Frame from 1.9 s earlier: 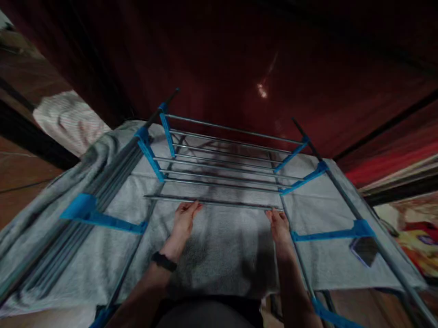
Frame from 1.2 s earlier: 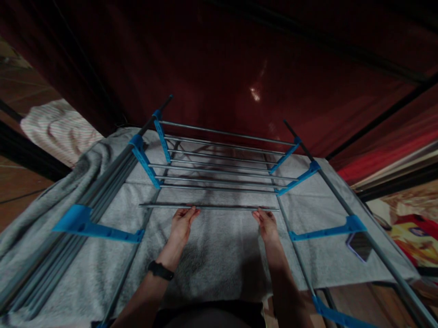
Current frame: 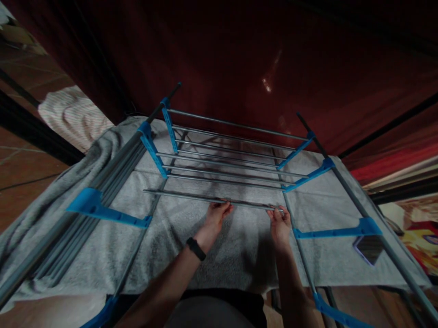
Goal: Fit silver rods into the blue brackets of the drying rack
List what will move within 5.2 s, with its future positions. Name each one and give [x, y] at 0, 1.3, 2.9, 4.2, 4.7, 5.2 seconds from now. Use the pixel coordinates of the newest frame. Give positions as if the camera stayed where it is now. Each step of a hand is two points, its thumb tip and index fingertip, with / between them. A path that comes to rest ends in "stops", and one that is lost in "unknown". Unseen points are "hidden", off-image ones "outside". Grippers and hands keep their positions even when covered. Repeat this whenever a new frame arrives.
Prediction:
silver metal rod: [216, 200] [218, 202] [225, 203] [206, 180] [193, 176] [187, 173]
left hand: [231, 203]/[226, 203] [235, 206]/[231, 207] [155, 183]/[151, 183] [232, 192]/[228, 190] [231, 197]/[226, 193] [233, 199]/[226, 196]

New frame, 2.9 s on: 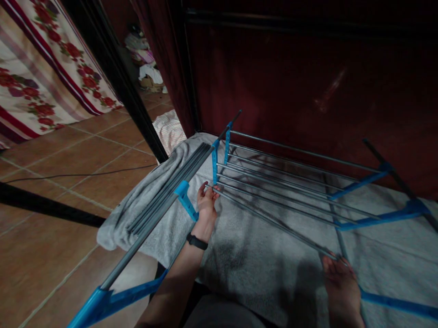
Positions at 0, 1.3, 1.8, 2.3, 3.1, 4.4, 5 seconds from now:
silver metal rod: [267, 219] [250, 192] [240, 186] [235, 182] [238, 183] [267, 202] [270, 198]
left hand: [211, 186]/[207, 185] [278, 209]/[274, 207] [275, 214]/[271, 209] [278, 217]/[271, 212] [280, 220]/[273, 217] [239, 191]/[239, 195] [239, 195]/[238, 196]

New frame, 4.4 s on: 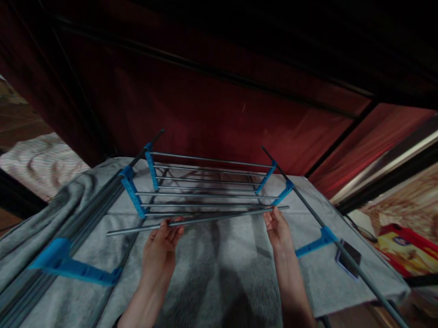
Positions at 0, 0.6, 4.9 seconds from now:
silver metal rod: [202, 220] [204, 214] [213, 184]
right hand: [274, 208]/[275, 211] [274, 191]/[275, 194] [272, 189]/[274, 190]

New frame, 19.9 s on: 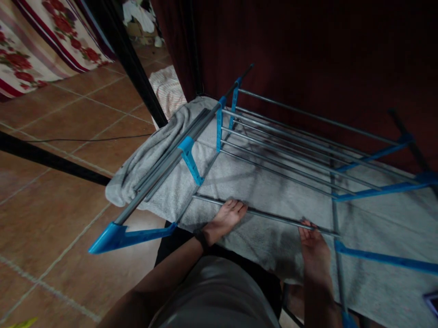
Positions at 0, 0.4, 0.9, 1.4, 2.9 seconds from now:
silver metal rod: [264, 214] [263, 213] [263, 214] [261, 215] [250, 210]
left hand: [239, 213]/[246, 209] [224, 207]/[231, 201] [227, 209]/[232, 203] [232, 211]/[233, 206] [229, 207]/[232, 204]

